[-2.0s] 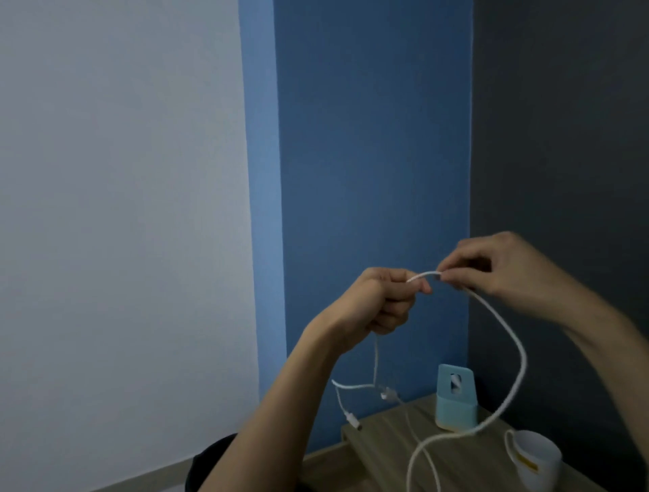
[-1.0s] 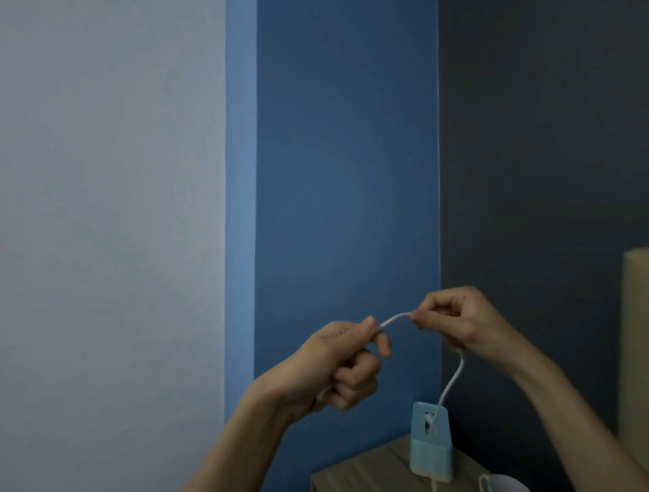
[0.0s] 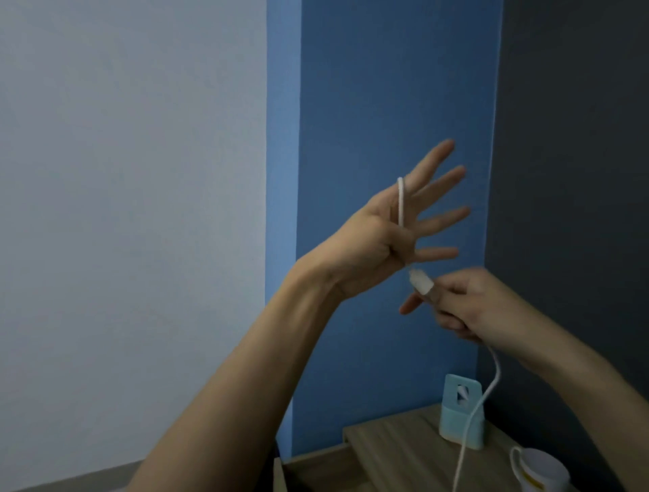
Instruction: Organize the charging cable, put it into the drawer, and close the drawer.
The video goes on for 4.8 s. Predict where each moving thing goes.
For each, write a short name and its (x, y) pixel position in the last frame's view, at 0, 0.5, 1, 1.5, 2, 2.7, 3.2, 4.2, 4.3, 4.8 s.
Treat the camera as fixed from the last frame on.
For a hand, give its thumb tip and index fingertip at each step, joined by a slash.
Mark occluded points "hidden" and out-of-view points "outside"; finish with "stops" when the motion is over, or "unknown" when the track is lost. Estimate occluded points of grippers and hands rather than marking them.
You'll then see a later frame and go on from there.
white charging cable: (418, 276) (397, 295) (428, 285) (441, 258) (403, 251) (421, 289) (429, 272) (420, 281) (422, 280) (401, 262)
left hand: (401, 268)/(461, 157) (402, 258)/(440, 209) (445, 253)/(483, 292) (456, 271)/(489, 289) (424, 246)/(462, 230) (433, 263)/(465, 296) (445, 299)/(485, 257) (435, 301)/(469, 306) (438, 306)/(478, 300) (424, 273)/(451, 239)
right hand: (414, 279)/(404, 313) (402, 307)/(414, 327) (432, 263)/(445, 266) (444, 244)/(439, 242) (399, 285)/(419, 314) (431, 261)/(435, 268) (431, 233)/(424, 248) (434, 247)/(439, 254) (431, 242)/(433, 251) (409, 302)/(420, 336)

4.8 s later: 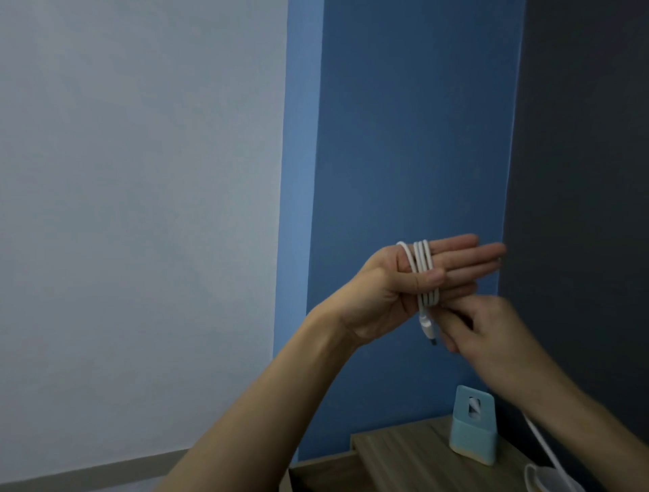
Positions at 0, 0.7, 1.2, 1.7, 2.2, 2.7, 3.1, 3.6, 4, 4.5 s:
white charging cable: (423, 266) (437, 289) (429, 275) (429, 314) (427, 290) (409, 278) (433, 300) (408, 283) (410, 291) (412, 315)
left hand: (447, 277)/(475, 244) (454, 305)/(488, 315) (449, 294)/(477, 261) (438, 325)/(463, 338) (450, 303)/(487, 279) (428, 290)/(449, 274) (455, 318)/(467, 331) (428, 280)/(446, 293) (424, 297)/(426, 318) (429, 265)/(443, 343)
right hand: (430, 307)/(441, 341) (455, 267)/(452, 275) (423, 366)/(423, 399) (445, 314)/(448, 328) (442, 282)/(432, 299) (437, 336)/(452, 366) (445, 296)/(461, 284) (503, 268)/(460, 281) (466, 272)/(421, 263) (440, 306)/(422, 301)

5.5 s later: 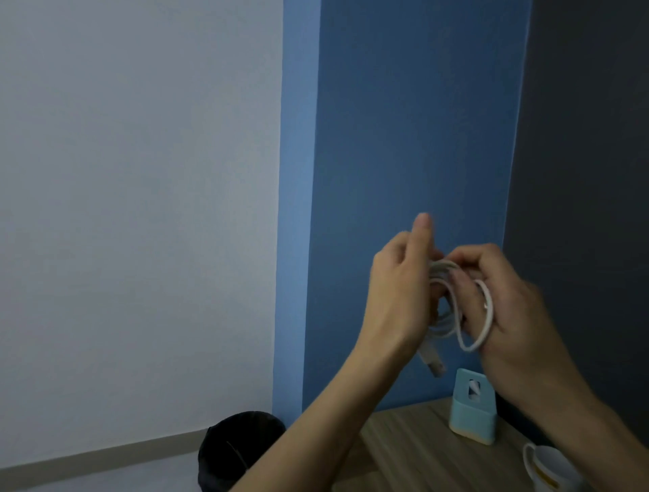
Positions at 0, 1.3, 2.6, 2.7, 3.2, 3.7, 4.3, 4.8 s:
white charging cable: (451, 299) (455, 288) (433, 282) (428, 285) (433, 293) (449, 304) (418, 301) (417, 299)
left hand: (448, 227)/(448, 265) (443, 300)/(453, 294) (450, 281)/(448, 256) (429, 280)/(436, 259) (414, 288)/(437, 270) (382, 303)/(395, 320) (417, 262)/(435, 275) (413, 263)/(432, 276)
right hand: (451, 263)/(441, 271) (460, 268)/(477, 303) (456, 270)/(452, 306) (445, 277)/(452, 313) (443, 277)/(460, 313) (458, 287)/(476, 317) (474, 294)/(451, 272) (493, 325)/(456, 325)

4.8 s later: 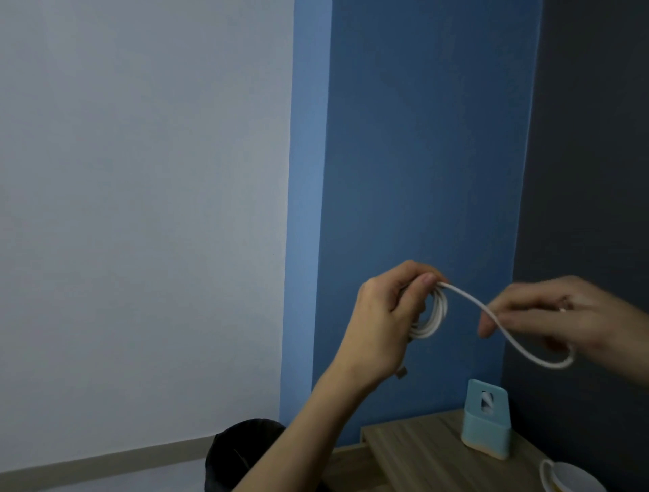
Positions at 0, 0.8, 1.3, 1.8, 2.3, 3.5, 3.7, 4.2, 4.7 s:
white charging cable: (434, 308) (427, 299) (444, 281) (467, 290) (450, 285) (447, 290) (457, 292) (446, 287) (440, 303)
left hand: (428, 272)/(449, 285) (415, 262)/(436, 276) (430, 249)/(447, 265) (448, 261)/(465, 271) (438, 249)/(461, 256) (432, 266)/(449, 275) (439, 268)/(456, 276) (424, 253)/(440, 267) (434, 281)/(451, 282)
right hand: (518, 337)/(475, 336) (486, 331)/(448, 281) (422, 290)/(452, 250) (434, 295)/(427, 297) (483, 340)/(436, 303) (431, 307)/(438, 300) (436, 299)/(459, 294) (499, 316)/(456, 294) (548, 282)/(517, 269)

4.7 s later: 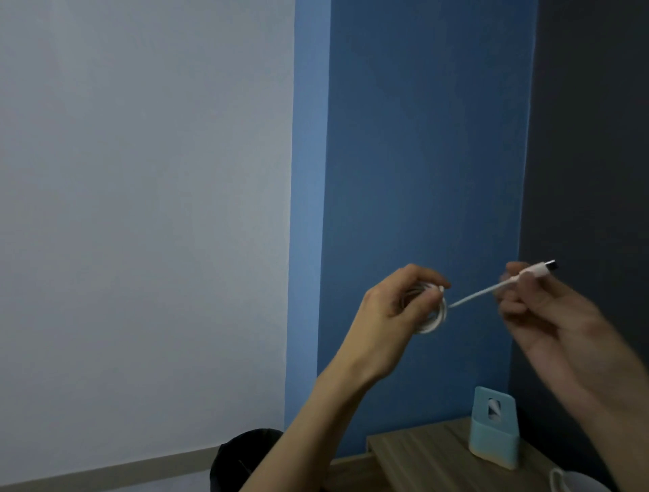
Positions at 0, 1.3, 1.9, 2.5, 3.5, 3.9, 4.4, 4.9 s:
white charging cable: (436, 308) (457, 305) (431, 298) (427, 316) (450, 307) (439, 305) (434, 302) (434, 314)
left hand: (430, 287)/(447, 288) (446, 286)/(458, 283) (421, 271)/(426, 278) (434, 288)/(441, 299) (403, 307)/(384, 284) (451, 323)/(448, 309) (440, 305)/(421, 296) (423, 308)/(419, 296)
right hand: (536, 286)/(508, 274) (433, 302)/(424, 291) (491, 284)/(487, 271) (462, 284)/(425, 289) (470, 296)/(459, 296) (462, 295)/(453, 294) (466, 299)/(458, 297) (462, 298)/(453, 300)

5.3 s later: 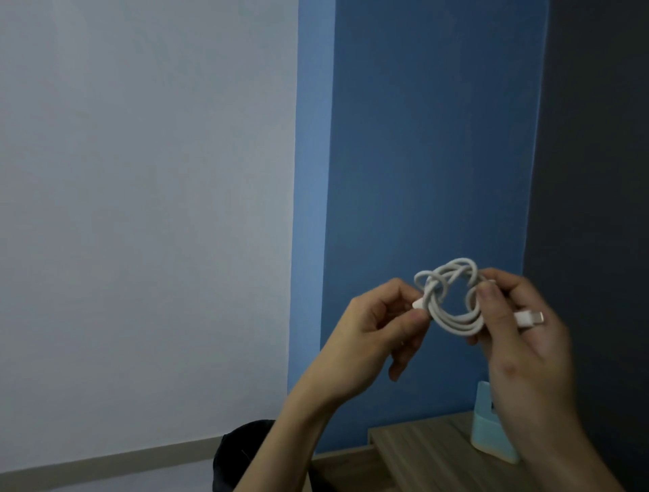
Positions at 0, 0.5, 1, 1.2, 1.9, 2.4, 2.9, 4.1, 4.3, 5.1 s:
white charging cable: (451, 296) (445, 300) (440, 313) (438, 318) (429, 306) (439, 314) (437, 319) (444, 354) (435, 356) (455, 386)
left hand: (419, 310)/(418, 318) (392, 272)/(401, 275) (427, 279)/(413, 292) (433, 288)/(436, 284) (429, 283)/(428, 284) (443, 286)/(440, 292) (440, 311)/(434, 309) (440, 329)/(445, 329) (435, 332)/(434, 334) (428, 356)/(431, 363)
right hand: (491, 287)/(470, 281) (479, 292)/(462, 286) (459, 295)/(443, 295) (464, 294)/(438, 307) (613, 293)/(459, 287) (450, 306)/(453, 304) (411, 321)/(422, 317) (488, 360)/(456, 341) (461, 367)/(431, 332) (465, 398)/(435, 353)

